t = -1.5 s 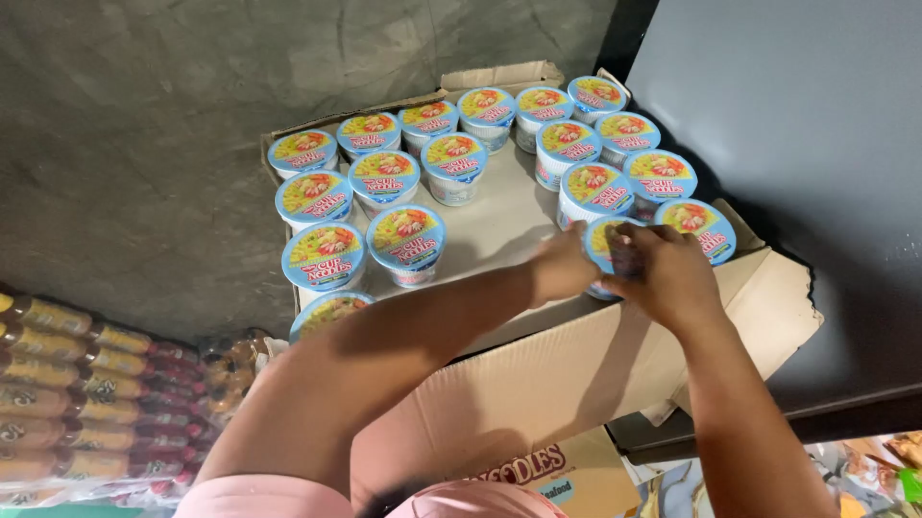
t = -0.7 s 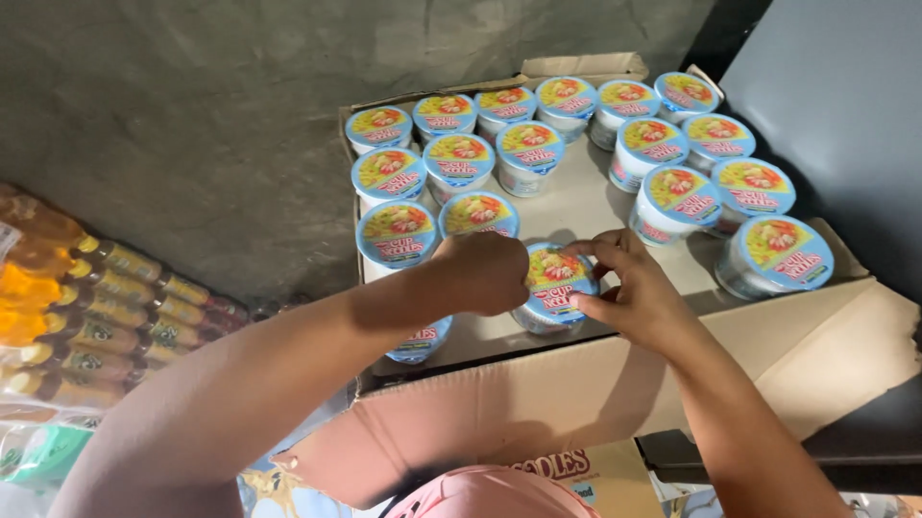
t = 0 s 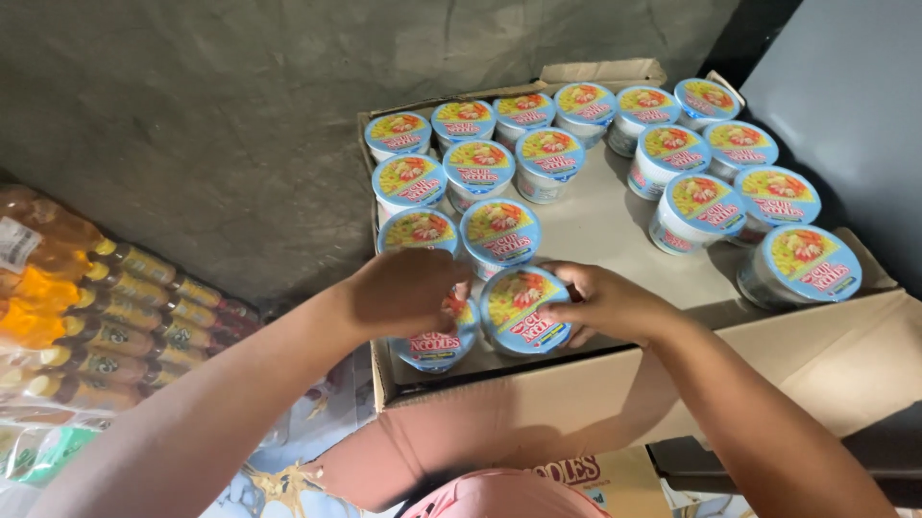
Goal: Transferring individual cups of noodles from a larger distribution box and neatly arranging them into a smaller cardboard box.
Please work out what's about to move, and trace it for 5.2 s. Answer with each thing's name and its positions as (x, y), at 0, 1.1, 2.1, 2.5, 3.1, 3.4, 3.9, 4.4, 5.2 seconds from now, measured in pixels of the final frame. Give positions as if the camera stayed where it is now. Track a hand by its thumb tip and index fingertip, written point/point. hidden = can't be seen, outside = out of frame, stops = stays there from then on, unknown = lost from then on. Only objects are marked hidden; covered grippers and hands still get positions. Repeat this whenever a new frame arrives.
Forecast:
blue-lidded noodle cup: (700, 210) (687, 197) (595, 199) (594, 201) (589, 198) (585, 194) (591, 192) (625, 198) (625, 198)
blue-lidded noodle cup: (670, 155) (670, 155) (670, 155) (670, 155) (651, 145) (652, 151) (653, 153) (600, 154) (612, 142)
blue-lidded noodle cup: (738, 147) (738, 147) (738, 147) (738, 147) (738, 147) (738, 147) (738, 147) (738, 147) (712, 141)
left hand: (449, 333)/(454, 302) (553, 251)/(557, 228) (550, 253)/(544, 204) (574, 246)/(551, 200) (566, 247)/(565, 211) (565, 250)/(562, 226) (566, 251)/(568, 226) (584, 236)/(568, 210) (620, 212)/(615, 162)
right hand: (543, 316)/(524, 273) (649, 212)/(688, 160) (585, 248)/(586, 176) (572, 250)/(591, 184) (619, 178)/(645, 142) (628, 184)/(645, 150) (625, 183)/(656, 144) (592, 189)/(616, 150) (682, 171)/(715, 141)

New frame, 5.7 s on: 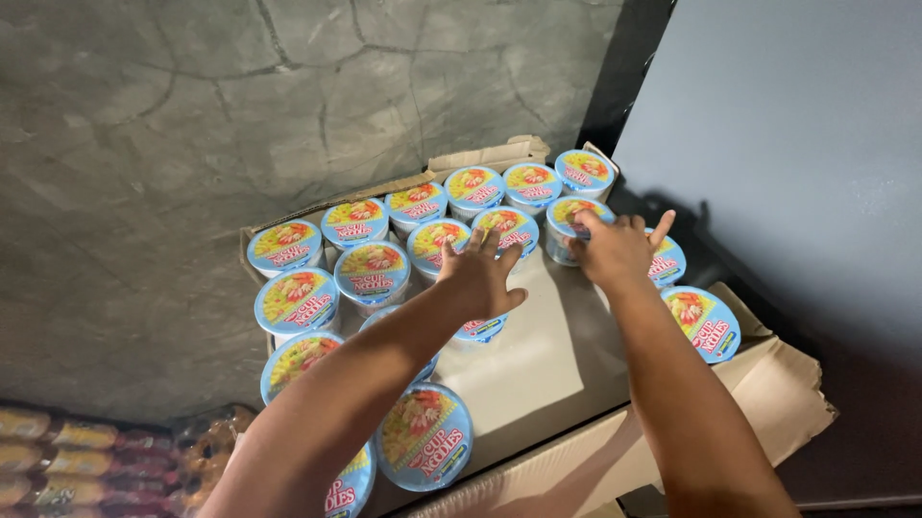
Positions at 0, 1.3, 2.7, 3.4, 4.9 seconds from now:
blue-lidded noodle cup: (664, 262) (630, 257) (623, 213) (641, 223) (641, 223)
blue-lidded noodle cup: (702, 325) (702, 325) (702, 325) (668, 325) (564, 294)
left hand: (524, 295)/(516, 245) (529, 297)/(520, 244) (546, 255)/(552, 245) (515, 340)/(524, 287) (486, 351)/(499, 323)
right hand: (568, 244)/(579, 223) (622, 281)/(636, 225) (614, 240)/(624, 220) (655, 356)/(663, 282) (569, 307)/(581, 275)

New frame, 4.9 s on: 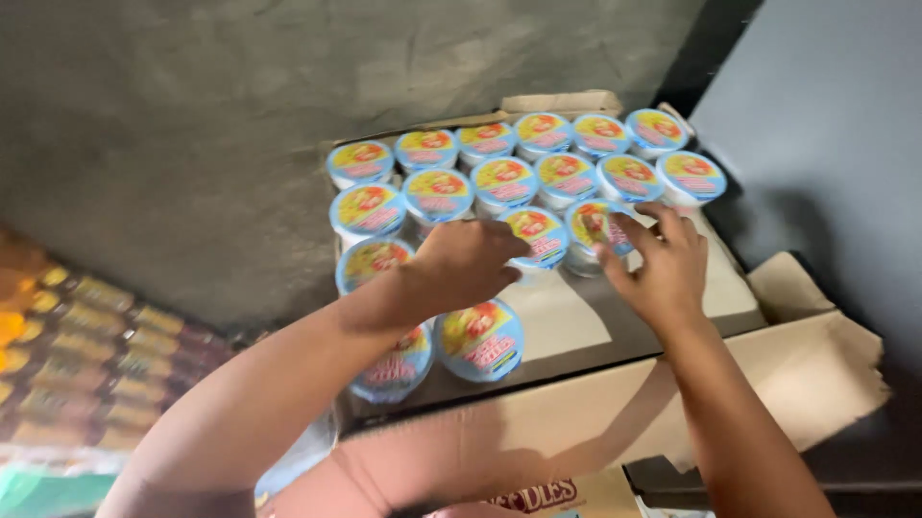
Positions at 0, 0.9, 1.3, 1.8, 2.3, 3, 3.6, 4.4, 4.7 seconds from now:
blue-lidded noodle cup: (533, 239) hidden hidden hidden hidden hidden hidden hidden (615, 288)
blue-lidded noodle cup: (598, 235) hidden hidden hidden hidden hidden hidden hidden (692, 278)
left hand: (515, 279)/(530, 255) outside outside outside outside outside outside outside outside
right hand: (600, 251)/(616, 221) outside outside outside outside outside outside outside outside

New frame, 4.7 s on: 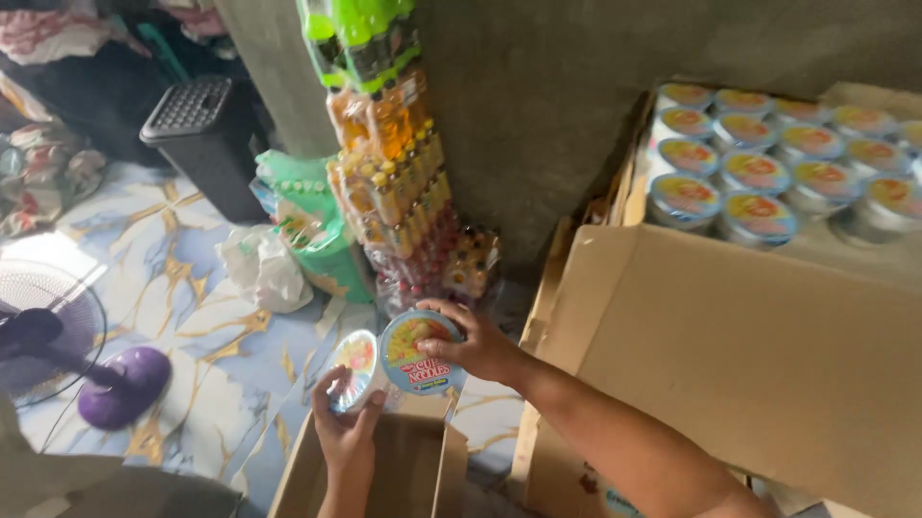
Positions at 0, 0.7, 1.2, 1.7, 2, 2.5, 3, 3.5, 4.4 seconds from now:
blue-lidded noodle cup: (354, 371) (886, 192) outside outside (887, 231) (876, 234) (890, 236) (879, 241) (881, 237)
blue-lidded noodle cup: (422, 353) outside outside outside (912, 276) outside outside outside outside
left hand: (376, 395)/(339, 370) (852, 257)/(809, 184) outside/(903, 206) (902, 262)/(883, 219) (844, 273)/(824, 228) (819, 265)/(820, 233) (868, 281)/(839, 232) (867, 291)/(833, 240) (879, 284)/(844, 231)
right hand: (423, 349)/(418, 311) outside/(918, 185) outside outside/(910, 256) (920, 262)/(897, 265) outside outside (916, 303)/outside (917, 308)/outside

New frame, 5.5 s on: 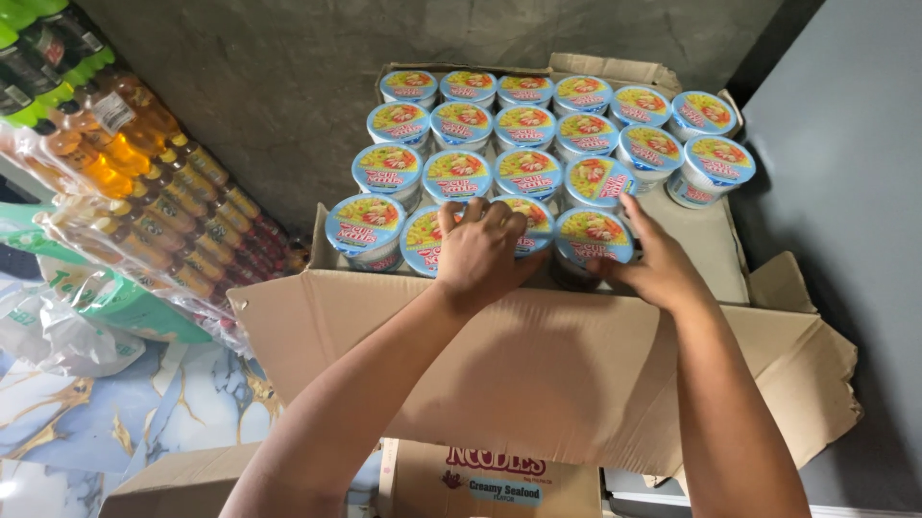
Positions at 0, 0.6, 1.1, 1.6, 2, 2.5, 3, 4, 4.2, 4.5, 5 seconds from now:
blue-lidded noodle cup: (526, 227) (525, 250) stops
blue-lidded noodle cup: (594, 243) (634, 289) stops
left hand: (541, 258)/(521, 231) (447, 280)/(442, 273) (198, 460)/(182, 456) outside outside outside outside outside outside outside outside
right hand: (590, 271)/(622, 191) (531, 252)/(551, 210) (203, 467)/(177, 442) outside outside outside outside outside outside outside outside

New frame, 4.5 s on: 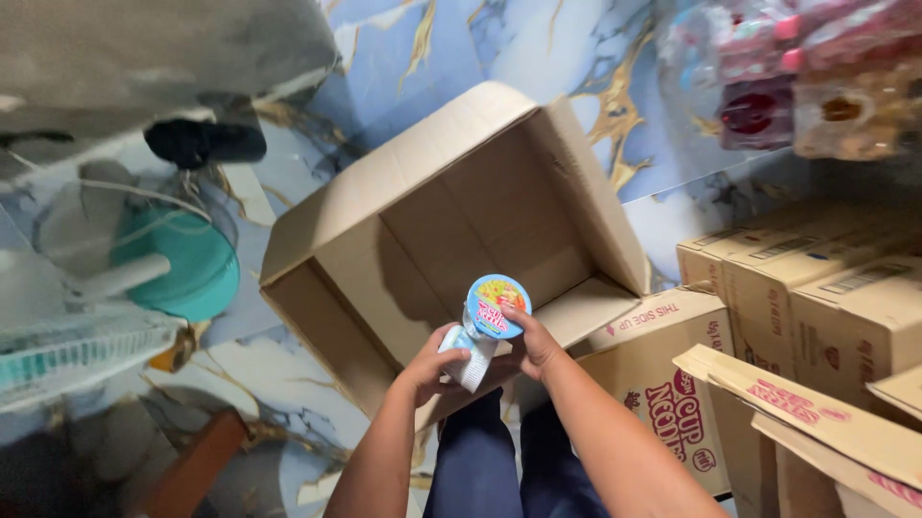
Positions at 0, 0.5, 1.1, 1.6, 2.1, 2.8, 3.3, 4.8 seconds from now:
blue-lidded noodle cup: (496, 308) (608, 336) hidden hidden outside outside outside outside
blue-lidded noodle cup: (465, 357) (497, 342) outside hidden hidden hidden outside outside
left hand: (467, 351)/(459, 326) (466, 290)/(501, 303) outside unknown
right hand: (504, 306)/(489, 306) (623, 330)/(570, 299) unknown

